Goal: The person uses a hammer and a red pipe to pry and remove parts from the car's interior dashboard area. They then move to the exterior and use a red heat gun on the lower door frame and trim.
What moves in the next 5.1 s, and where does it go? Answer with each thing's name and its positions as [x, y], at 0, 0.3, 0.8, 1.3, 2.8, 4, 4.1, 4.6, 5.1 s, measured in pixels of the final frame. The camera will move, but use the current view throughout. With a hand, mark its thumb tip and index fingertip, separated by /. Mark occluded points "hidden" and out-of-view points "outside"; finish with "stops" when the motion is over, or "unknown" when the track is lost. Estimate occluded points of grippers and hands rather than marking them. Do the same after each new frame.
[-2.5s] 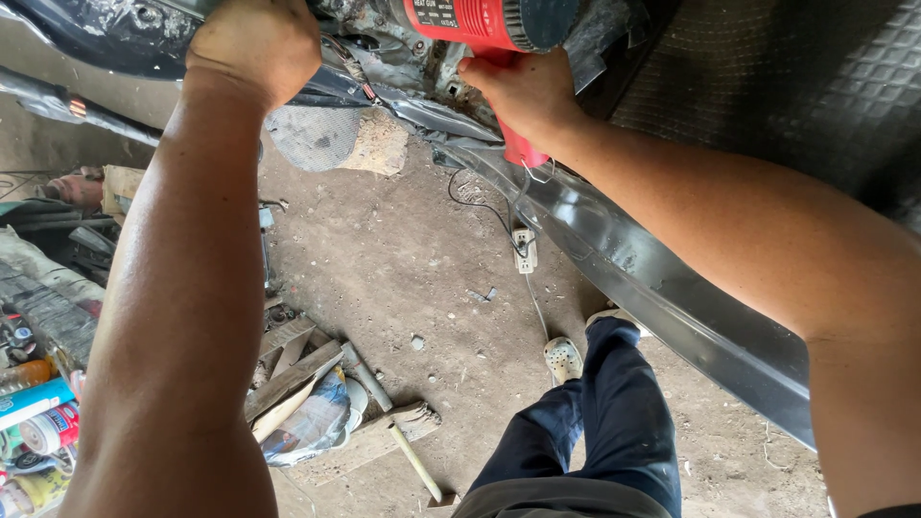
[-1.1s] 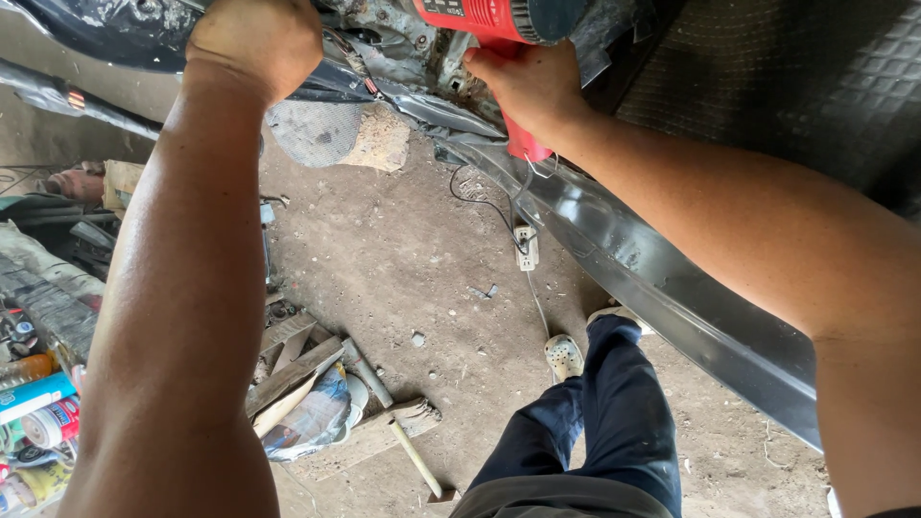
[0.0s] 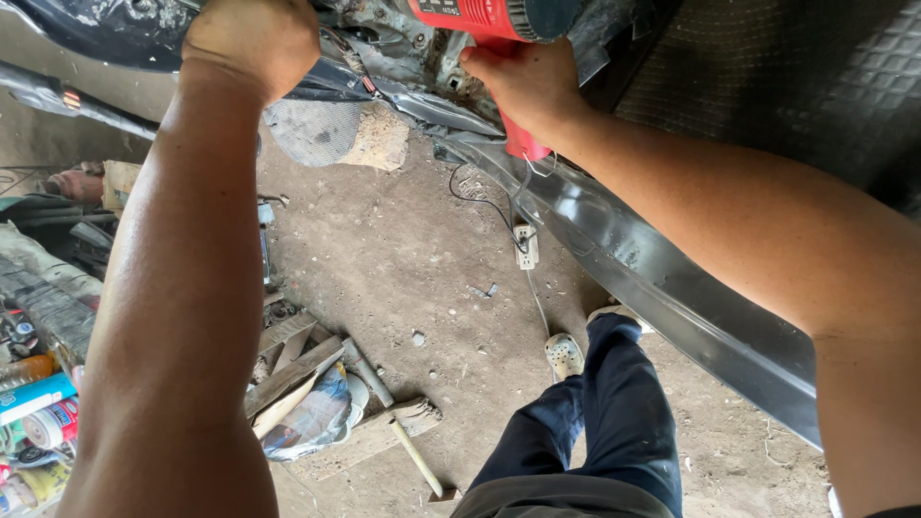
red heat gun: [492, 24] [492, 22] outside [514, 4] stops
left hand: [275, 34]/[278, 21] [270, 36]/[275, 23] [316, 40]/[320, 40] [314, 48]/[318, 44] [314, 29]/[317, 26] [300, 37]/[308, 33] [302, 35]/[307, 31] [304, 28]/[310, 29] [298, 34]/[306, 32]
right hand: [464, 59]/[475, 50] [466, 56]/[477, 57] [489, 46]/[498, 35] [486, 47]/[497, 24] [482, 46]/[494, 41] stops

